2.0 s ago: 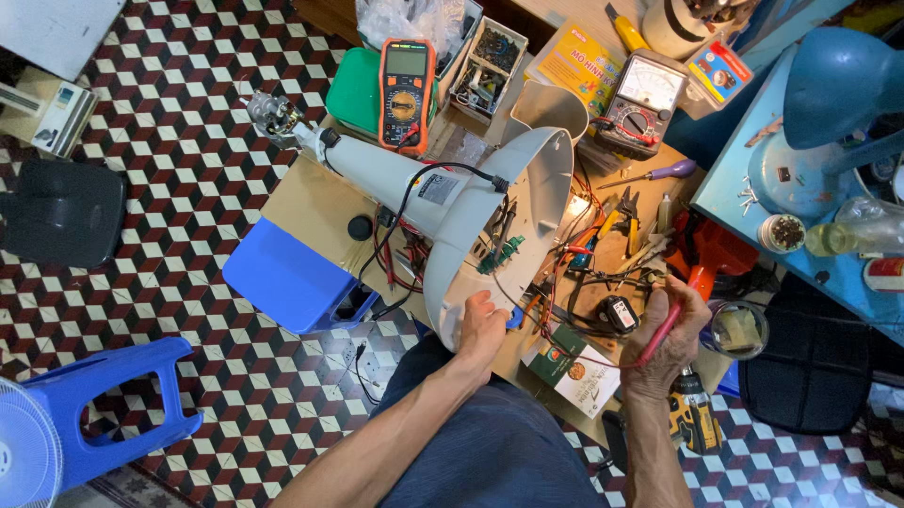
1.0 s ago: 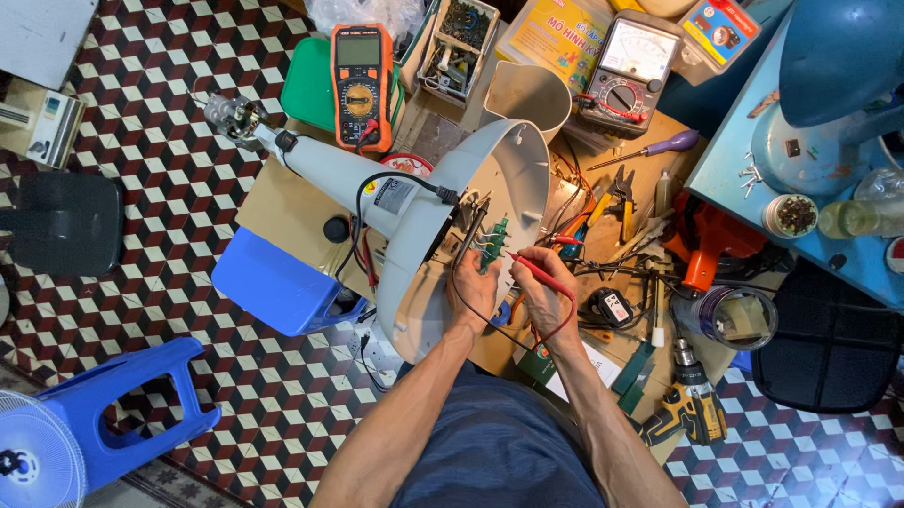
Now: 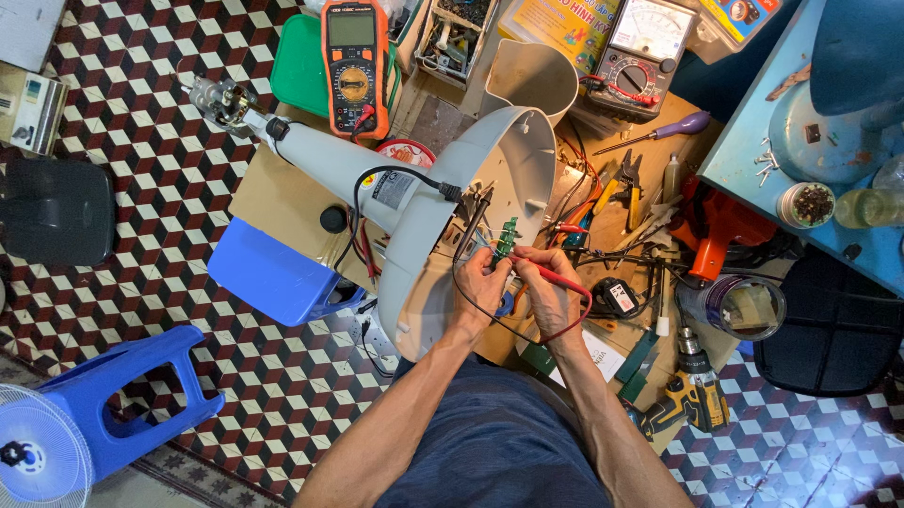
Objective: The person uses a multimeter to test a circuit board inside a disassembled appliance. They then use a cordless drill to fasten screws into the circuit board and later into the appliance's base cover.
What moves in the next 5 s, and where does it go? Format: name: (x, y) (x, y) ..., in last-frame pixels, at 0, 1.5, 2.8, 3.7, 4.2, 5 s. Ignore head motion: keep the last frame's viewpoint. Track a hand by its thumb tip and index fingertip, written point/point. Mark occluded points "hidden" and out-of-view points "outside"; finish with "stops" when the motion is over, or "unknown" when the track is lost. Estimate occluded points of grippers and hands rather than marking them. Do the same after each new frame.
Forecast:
red multimeter probe: (558, 278) (543, 277) stops

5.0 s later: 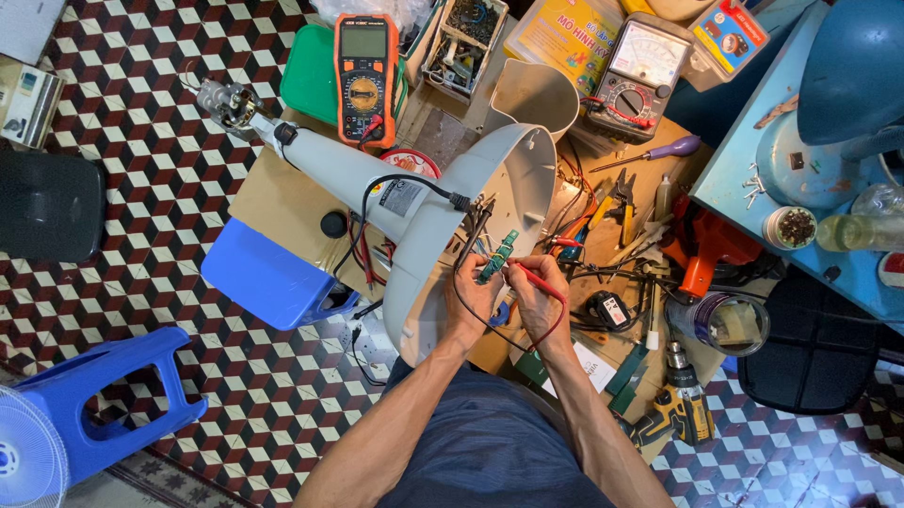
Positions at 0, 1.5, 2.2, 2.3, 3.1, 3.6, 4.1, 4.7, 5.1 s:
red multimeter probe: (538, 279) (538, 276) (542, 269) (540, 270) (539, 261) (512, 241) (495, 241) (510, 244) (603, 299)
black multimeter probe: (475, 233) (475, 233) (475, 233) (475, 233) (475, 233) (475, 228) (475, 227) (493, 232) (577, 298)
green circuit board: (497, 257) (494, 255) (495, 254) (495, 256) (494, 250) (504, 234) (491, 236) stops
grey fan base with stand: (428, 220) (428, 220) (428, 220) (428, 220) (428, 220) (428, 220) (403, 233) (409, 229) (428, 206)
left hand: (502, 273)/(489, 265) (496, 270)/(485, 267) (496, 271)/(487, 265) (496, 273)/(487, 267) (496, 266)/(485, 262) (484, 266)/(488, 257) (474, 258)/(479, 262) (475, 262)/(467, 254) (488, 309)/(496, 287)
right hand: (515, 267)/(516, 266) (517, 262)/(517, 264) (519, 251)/(520, 255) (517, 254)/(518, 257) (517, 251)/(517, 251) (486, 234)/(472, 255) (468, 258)/(469, 271) (486, 262)/(487, 277) (574, 318)/(566, 320)

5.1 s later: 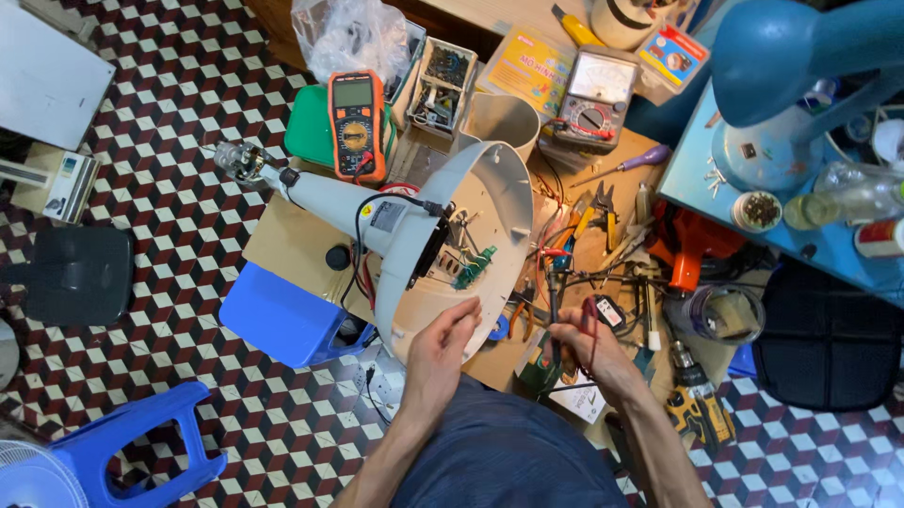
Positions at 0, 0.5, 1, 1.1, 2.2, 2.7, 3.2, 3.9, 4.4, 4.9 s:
red multimeter probe: (589, 313) (622, 276) (591, 290) stops
green circuit board: (475, 267) (475, 267) (469, 273) (468, 273) (464, 281) (454, 274) (452, 269) (460, 272) stops
left hand: (467, 320)/(475, 302) (340, 342)/(367, 343) (379, 369)/(395, 371) (408, 391)/(421, 396) (456, 282)/(449, 285) (452, 274)/(439, 269) (454, 275)/(441, 267) (450, 281)/(438, 265) (455, 281)/(443, 263) (460, 281)/(447, 264)
right hand: (554, 326)/(548, 331) (636, 289)/(656, 257) (473, 263)/(485, 262) (479, 259)/(482, 262) (493, 266)/(491, 271) (479, 284)/(476, 274) (468, 286)/(468, 271) (487, 295)/(492, 275) (485, 282)/(476, 280) (483, 285)/(477, 286)

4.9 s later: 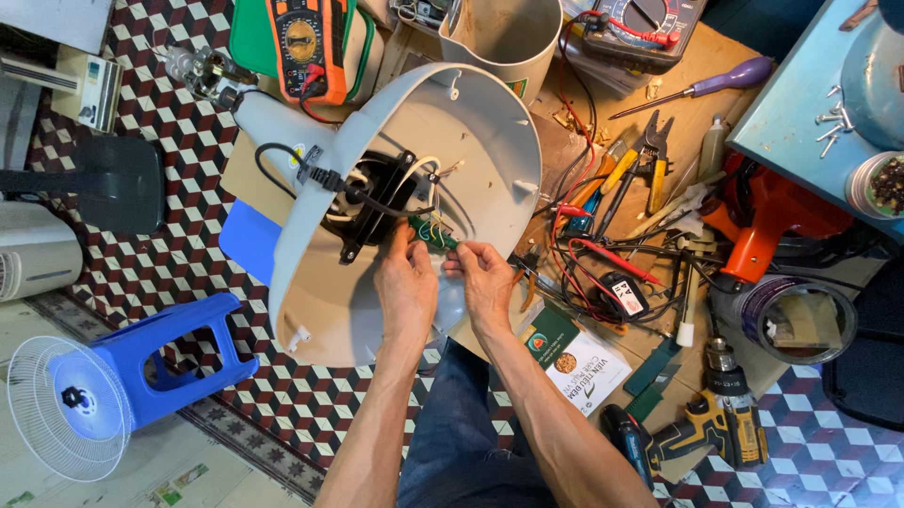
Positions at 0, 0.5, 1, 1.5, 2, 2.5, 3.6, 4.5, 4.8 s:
green circuit board: (434, 236) (434, 235) (431, 235) (437, 239) (428, 241) (417, 251) (427, 246) (416, 251) (418, 255)
grey fan base with stand: (350, 188) (338, 191) (333, 204) (362, 194) (365, 180) (328, 197) stops
left hand: (420, 244)/(408, 219) (424, 245)/(411, 230) (426, 246)/(410, 230) (290, 368)/(208, 355) (304, 338)/(296, 292) (324, 413)/(305, 379) (410, 248)/(413, 220) (401, 245)/(405, 219) (394, 258)/(403, 233)
right hand: (463, 246)/(457, 246) (465, 245)/(458, 248) (465, 242)/(459, 247) (471, 241)/(473, 241) (432, 260)/(442, 240) (433, 259)/(425, 256) (453, 251)/(445, 244) (447, 251)/(427, 260) (438, 268)/(434, 256)

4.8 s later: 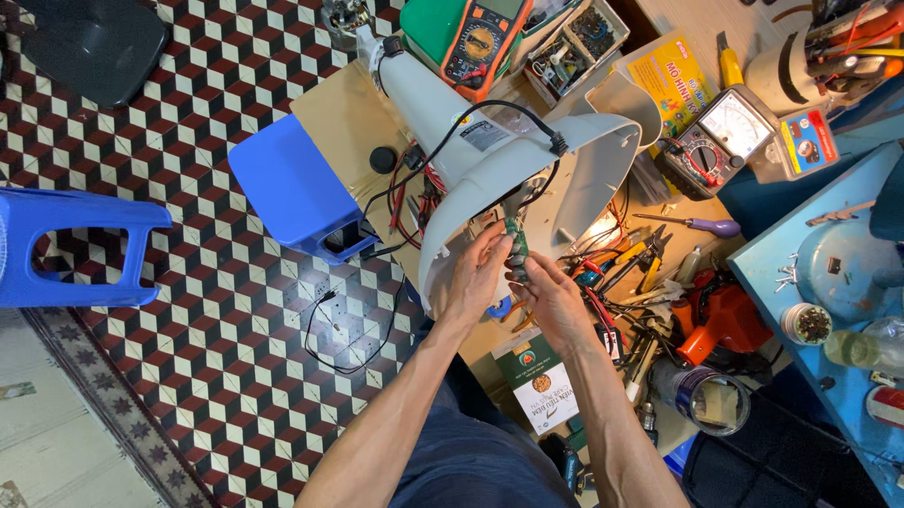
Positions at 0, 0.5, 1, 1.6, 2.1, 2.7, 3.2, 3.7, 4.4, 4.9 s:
left hand: (507, 239)/(505, 224) (508, 282)/(485, 246) (414, 321)/(404, 299) (401, 288)/(419, 261) (447, 214)/(471, 219) (459, 205)/(483, 215) (461, 208)/(484, 222) (462, 210)/(484, 226) (457, 212)/(479, 229) (398, 234)/(422, 242)
right hand: (532, 261)/(519, 252) (514, 275)/(515, 264) (514, 259)/(526, 248) (530, 257)/(545, 244) (516, 259)/(535, 253) (514, 251)/(529, 240) (505, 234)/(536, 250) (519, 268)/(518, 239) (512, 267)/(512, 239) (537, 250)/(518, 244)

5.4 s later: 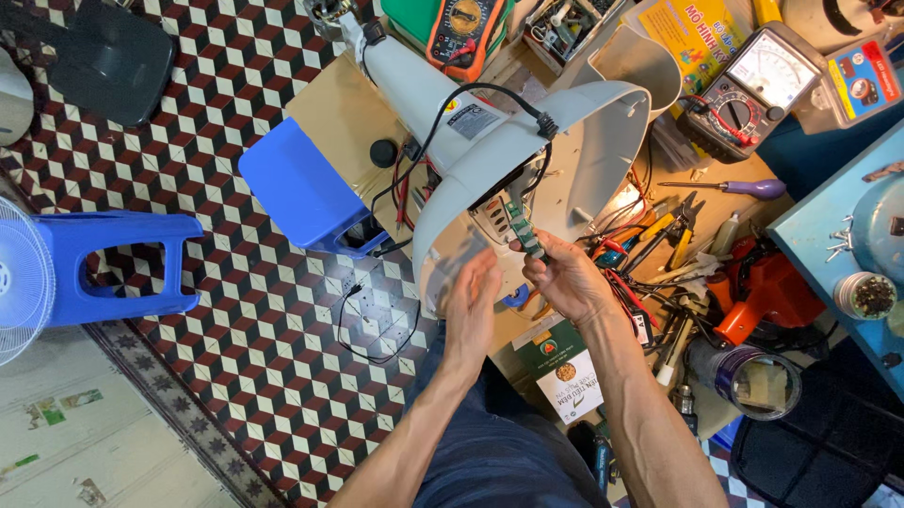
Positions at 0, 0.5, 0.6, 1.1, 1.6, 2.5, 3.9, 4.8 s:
green circuit board: (524, 230) (526, 234) (526, 235) (527, 239) (524, 240) (518, 235) (509, 219) (511, 212)
grey fan base with stand: (490, 154) (490, 154) (490, 154) (490, 154) (490, 154) (490, 154) (490, 154) (504, 141)
left hand: (496, 269)/(492, 251) (510, 230)/(509, 217) (509, 229)/(507, 219) (510, 235)/(508, 216) (514, 238)/(505, 217) (518, 240)/(507, 215) (435, 308)/(384, 264) (444, 279)/(428, 235)
right hand: (545, 234)/(525, 233) (547, 234)/(530, 236) (546, 235)/(528, 236) (544, 234)/(526, 234) (541, 236)/(524, 234) (535, 232)/(522, 230) (512, 238)/(518, 221) (510, 226)/(524, 217)

